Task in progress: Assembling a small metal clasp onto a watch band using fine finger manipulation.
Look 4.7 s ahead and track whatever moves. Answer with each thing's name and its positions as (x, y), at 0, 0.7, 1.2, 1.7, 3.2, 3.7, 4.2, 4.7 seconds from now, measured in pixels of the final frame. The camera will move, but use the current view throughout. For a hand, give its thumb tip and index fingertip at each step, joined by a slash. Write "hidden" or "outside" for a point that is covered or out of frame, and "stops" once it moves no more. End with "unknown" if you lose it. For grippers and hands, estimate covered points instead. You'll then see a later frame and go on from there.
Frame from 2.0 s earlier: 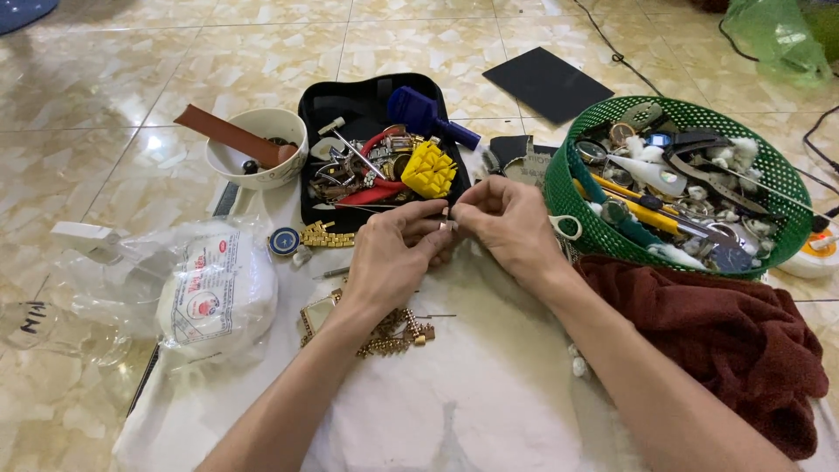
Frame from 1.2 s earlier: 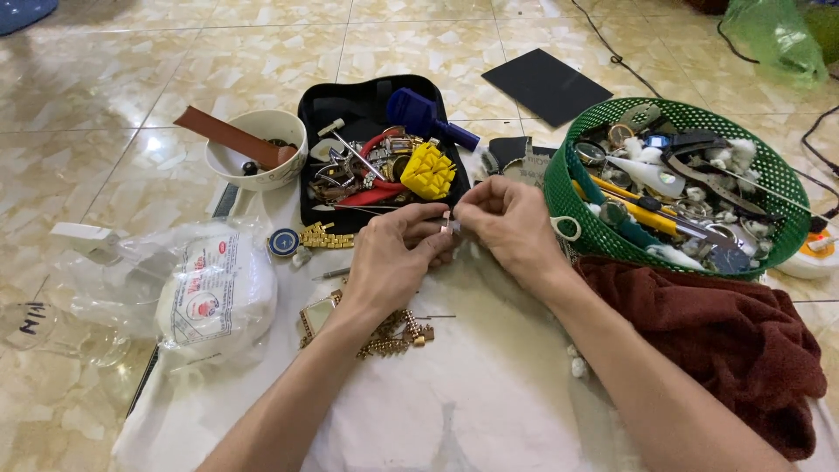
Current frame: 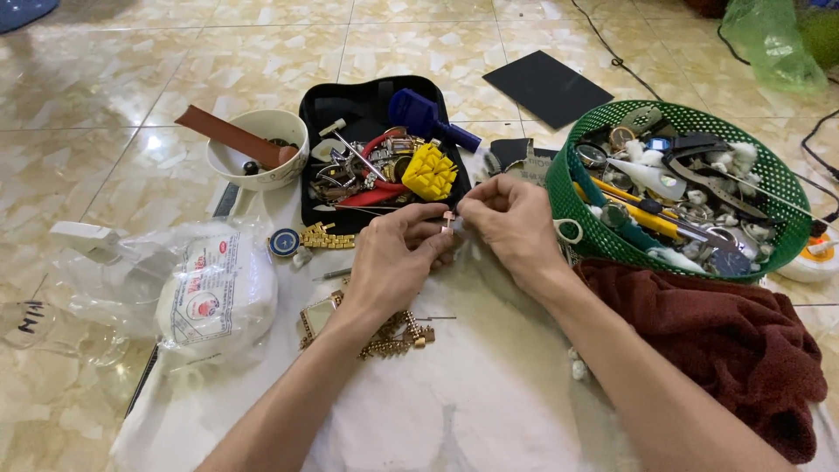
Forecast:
right hand: (465, 209)/(463, 203) (450, 219)/(451, 213) (459, 213)/(455, 208) (453, 215)/(453, 210) (452, 213)/(456, 209) (455, 217)/(456, 211) (461, 213)/(463, 209) (467, 219)/(467, 213)

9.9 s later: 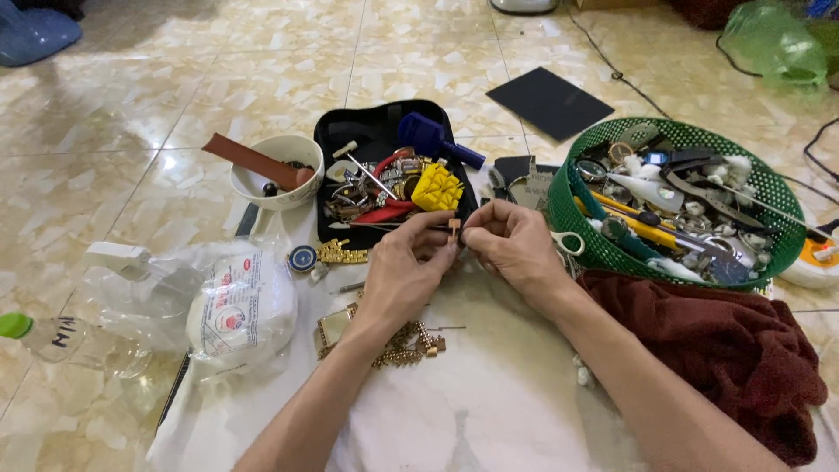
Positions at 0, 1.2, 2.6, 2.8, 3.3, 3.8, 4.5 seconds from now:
right hand: (465, 239)/(467, 229) (467, 232)/(467, 226) (469, 230)/(467, 224) (476, 225)/(472, 220) (459, 237)/(463, 230) (466, 232)/(466, 227) (470, 225)/(467, 220)

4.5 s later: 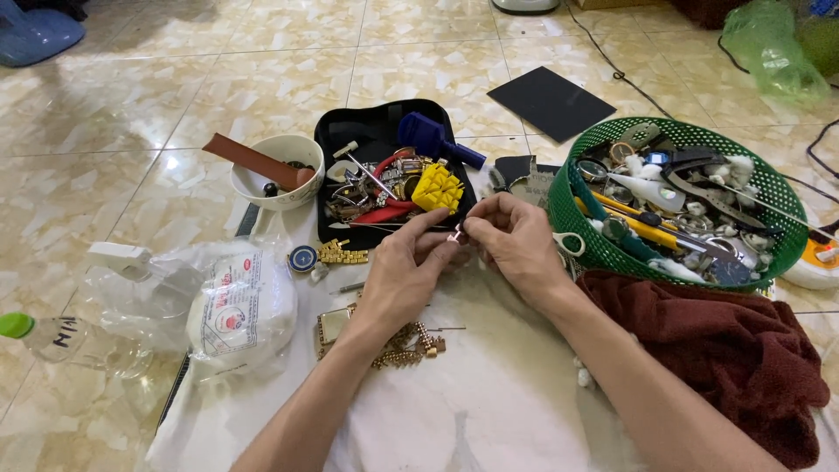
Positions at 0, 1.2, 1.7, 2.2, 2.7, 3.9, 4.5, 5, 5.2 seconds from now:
left hand: (452, 248)/(448, 212) (458, 252)/(453, 227) (460, 253)/(455, 232) (457, 250)/(455, 224) (454, 251)/(455, 231) (453, 250)/(453, 234) (453, 252)/(452, 236) stops

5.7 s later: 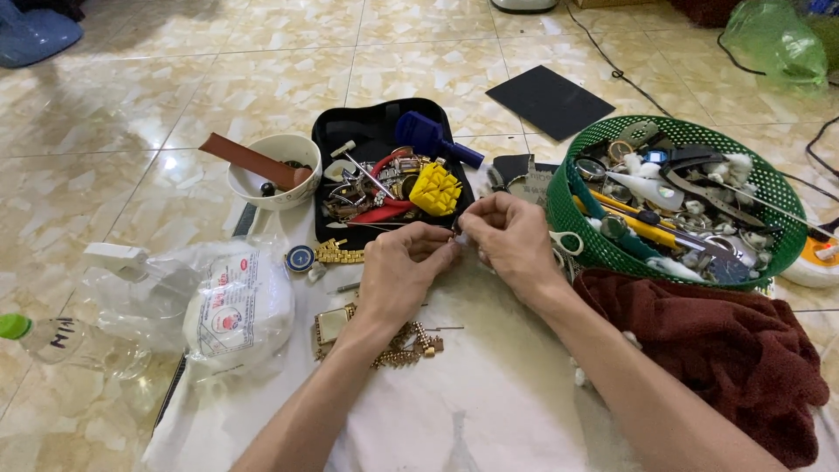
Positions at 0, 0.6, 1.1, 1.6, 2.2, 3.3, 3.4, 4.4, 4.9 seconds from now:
small rose-gold metal clasp: (454, 233) (452, 235) (453, 233) (456, 233) (457, 230) (458, 231) (459, 231) (444, 231) (437, 226)
left hand: (455, 249)/(451, 236) (457, 249)/(454, 239) (457, 251)/(453, 238) (462, 246)/(457, 238) (454, 248)/(455, 237) (454, 249)/(455, 238) (454, 248)/(453, 237) (452, 249)/(442, 219) (433, 233)/(430, 203)
right hand: (464, 222)/(466, 218) (457, 222)/(459, 219) (457, 222)/(460, 216) (464, 221)/(466, 216) (471, 221)/(468, 218) (477, 216)/(477, 214) (476, 217)/(476, 215) (460, 223)/(457, 223) (455, 232)/(453, 231)

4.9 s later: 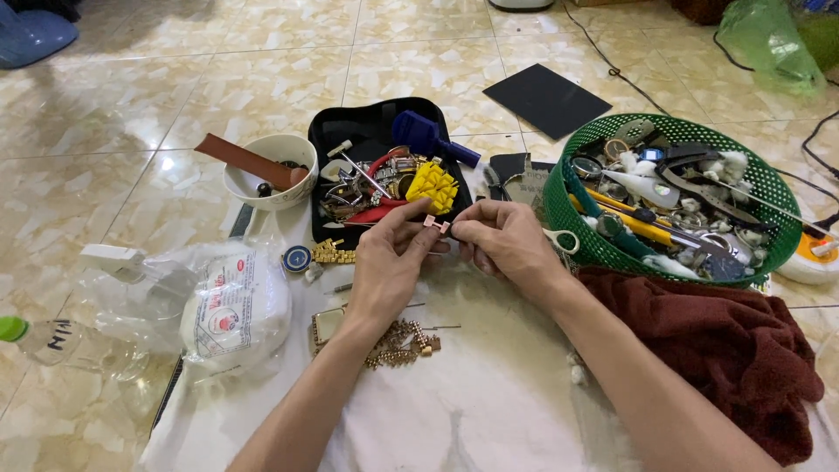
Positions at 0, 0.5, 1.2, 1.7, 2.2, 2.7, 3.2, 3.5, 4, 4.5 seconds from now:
left hand: (432, 231)/(430, 201) (440, 236)/(441, 216) (435, 233)/(441, 217) (438, 239)/(442, 225) (439, 238)/(438, 223) stops

